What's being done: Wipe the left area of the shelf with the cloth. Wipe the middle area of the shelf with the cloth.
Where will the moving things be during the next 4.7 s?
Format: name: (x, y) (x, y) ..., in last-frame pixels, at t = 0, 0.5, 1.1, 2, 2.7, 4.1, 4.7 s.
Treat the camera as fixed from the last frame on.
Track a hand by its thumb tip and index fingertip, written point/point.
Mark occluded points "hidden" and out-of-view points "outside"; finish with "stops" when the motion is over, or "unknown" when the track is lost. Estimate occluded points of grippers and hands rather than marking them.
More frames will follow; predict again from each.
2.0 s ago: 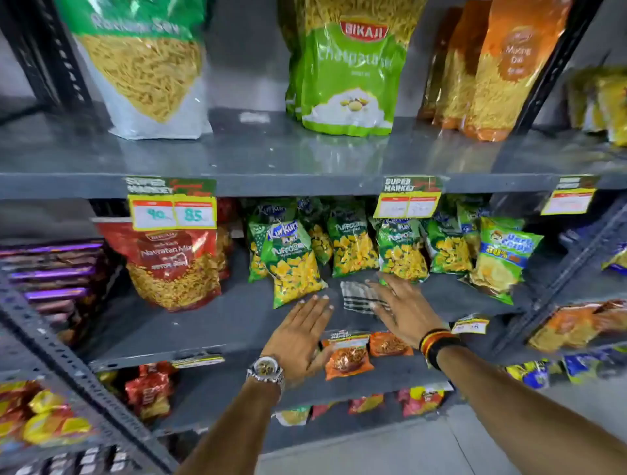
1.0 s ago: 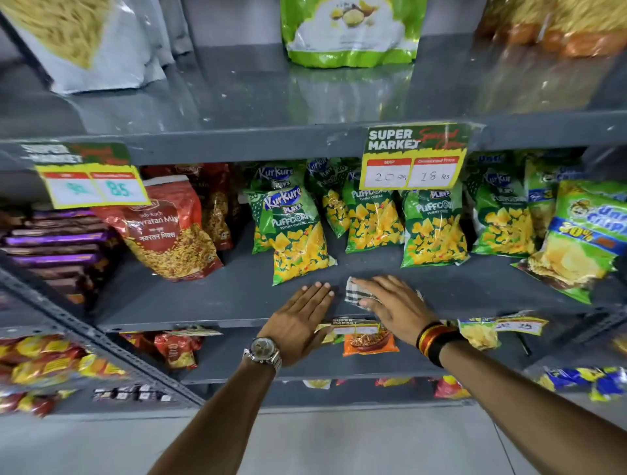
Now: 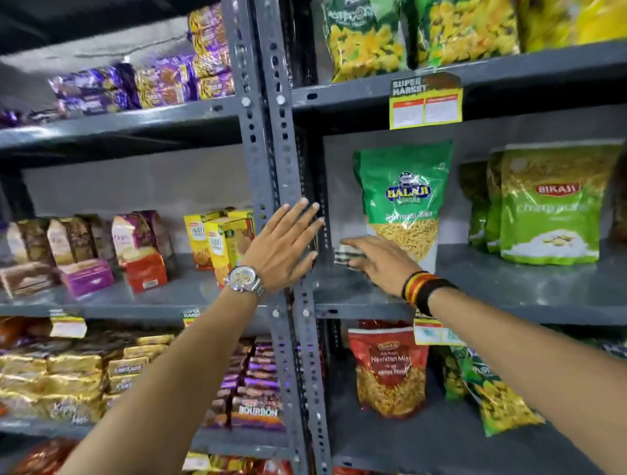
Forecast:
black and white checkered cloth: (350, 256) (323, 236) (326, 245) (327, 275) (322, 275) (395, 272) (430, 267)
left hand: (314, 250)/(317, 215) (312, 241)/(319, 205) (311, 241)/(318, 206) (312, 240)/(318, 205) (313, 241)/(319, 206) (312, 240)/(319, 205) (375, 289)/(368, 259)
right hand: (355, 258)/(346, 240) (325, 236)/(316, 227) (325, 246)/(322, 242) (326, 281)/(314, 275) (330, 276)/(315, 269) (400, 270)/(383, 261) (431, 266)/(419, 261)

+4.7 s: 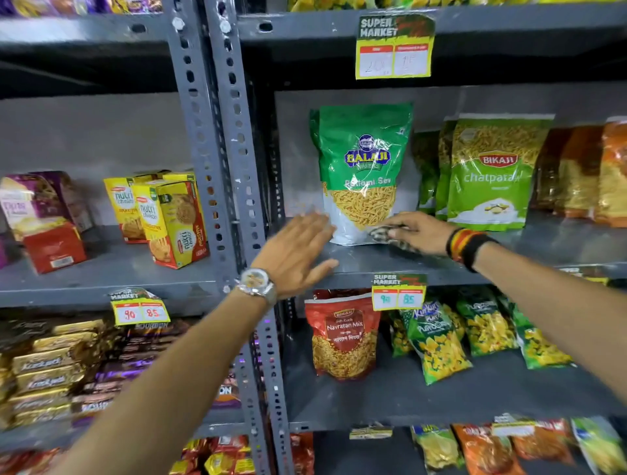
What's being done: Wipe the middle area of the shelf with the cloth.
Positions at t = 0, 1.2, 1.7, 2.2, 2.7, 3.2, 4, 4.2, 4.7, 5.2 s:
black and white checkered cloth: (389, 235) (425, 236) (449, 236) (425, 212) (385, 210) (410, 227) (408, 241) (414, 234) (435, 234) (443, 240)
left hand: (337, 258)/(328, 227) (368, 283)/(343, 248) (404, 281)/(382, 243) (409, 283)/(399, 244) (407, 283)/(396, 245) (409, 283)/(396, 245) (406, 281)/(384, 245) (408, 281)/(384, 245) (410, 279)/(383, 245) (412, 279)/(383, 252)
right hand: (390, 233)/(378, 229) (429, 231)/(412, 226) (456, 235)/(439, 230) (433, 211)/(419, 205) (385, 208)/(381, 205) (409, 224)/(398, 220) (413, 241)/(399, 235) (417, 234)/(403, 228) (441, 231)/(428, 225) (449, 239)/(437, 233)

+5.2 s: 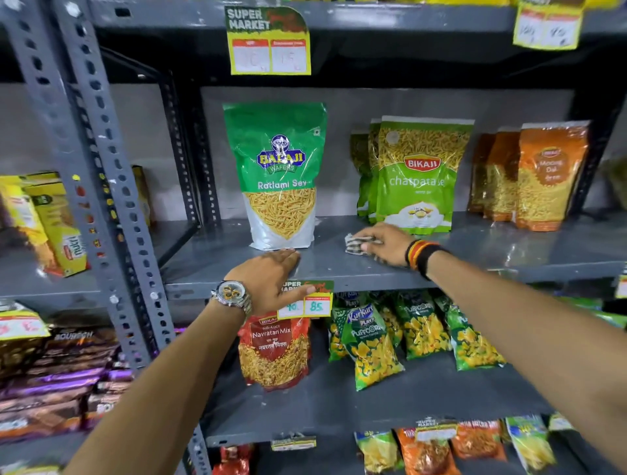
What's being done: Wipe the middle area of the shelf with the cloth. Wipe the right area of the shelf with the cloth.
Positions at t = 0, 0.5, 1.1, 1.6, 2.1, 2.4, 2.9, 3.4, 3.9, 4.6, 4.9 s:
black and white checkered cloth: (360, 244) (418, 216) (404, 245) (413, 254) (443, 229) (435, 233) (462, 225) (480, 262) (514, 252) (432, 205) (435, 210)
left hand: (313, 286)/(295, 257) (336, 283)/(319, 243) (376, 285)/(352, 248) (370, 287)/(349, 250) (442, 279)/(404, 245) (443, 277)/(404, 244) (443, 276)/(406, 246) (439, 279)/(404, 246) (451, 278)/(410, 243) (495, 278)/(464, 239) (489, 280)/(461, 241)
right hand: (364, 244)/(355, 237) (420, 214)/(409, 207) (412, 246)/(395, 239) (423, 257)/(406, 248) (451, 228)/(435, 222) (443, 234)/(428, 228) (466, 225)/(451, 217) (489, 258)/(467, 251) (529, 252)/(505, 243) (442, 209)/(433, 201) (439, 210)/(428, 207)

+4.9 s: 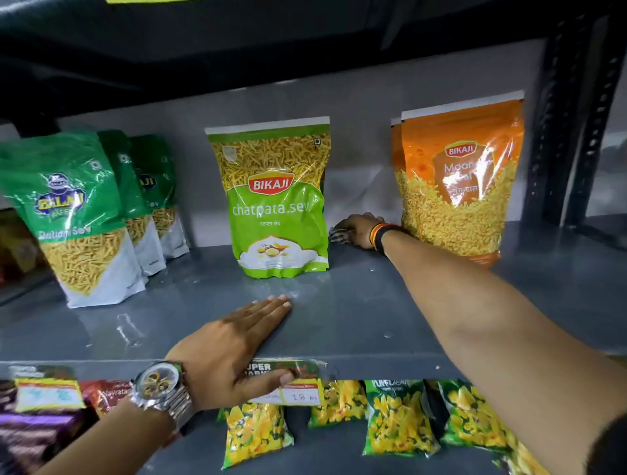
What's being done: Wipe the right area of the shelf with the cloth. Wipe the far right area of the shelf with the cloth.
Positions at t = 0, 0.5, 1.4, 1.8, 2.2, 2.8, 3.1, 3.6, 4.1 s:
black and white checkered cloth: (340, 235) (356, 273) (320, 340) (450, 258) (430, 270) (484, 283) (498, 326) (522, 259) (593, 293)
left hand: (288, 372)/(286, 299) (287, 377)/(287, 299) (285, 376)/(285, 304) (339, 380)/(329, 297) (398, 382)/(369, 298) (392, 378)/(364, 300) (392, 379)/(365, 298) (497, 371)/(445, 290) (496, 370)/(446, 291)
right hand: (341, 235)/(333, 231) (361, 271)/(344, 264) (338, 343)/(314, 324) (458, 256)/(438, 244) (441, 271)/(420, 262) (491, 284)/(466, 269) (514, 333)/(477, 311) (535, 262)/(507, 253) (608, 292)/(572, 274)

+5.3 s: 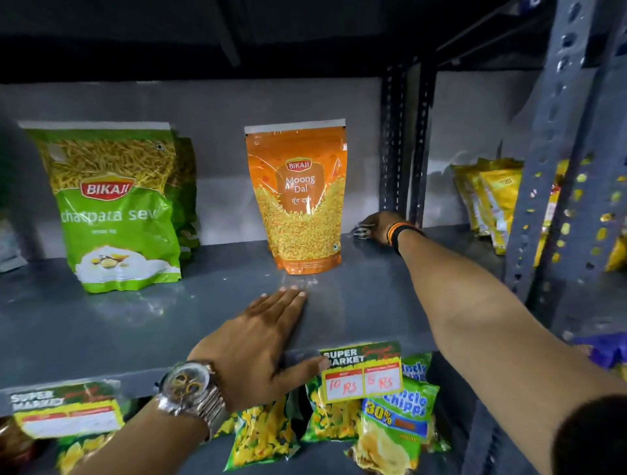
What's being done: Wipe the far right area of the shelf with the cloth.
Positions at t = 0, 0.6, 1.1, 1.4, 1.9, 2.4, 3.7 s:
black and white checkered cloth: (362, 231) (367, 264) (411, 268) (361, 289) (363, 254) (355, 260) outside
left hand: (324, 358)/(304, 286) (324, 359)/(306, 287) (259, 377)/(255, 298) (257, 373)/(250, 299) (259, 372)/(254, 295) (261, 373)/(254, 296) outside
right hand: (369, 235)/(370, 229) (376, 268)/(360, 255) (420, 274)/(405, 266) (365, 297)/(344, 279) (373, 256)/(357, 247) (358, 257)/(346, 250) outside/(258, 474)

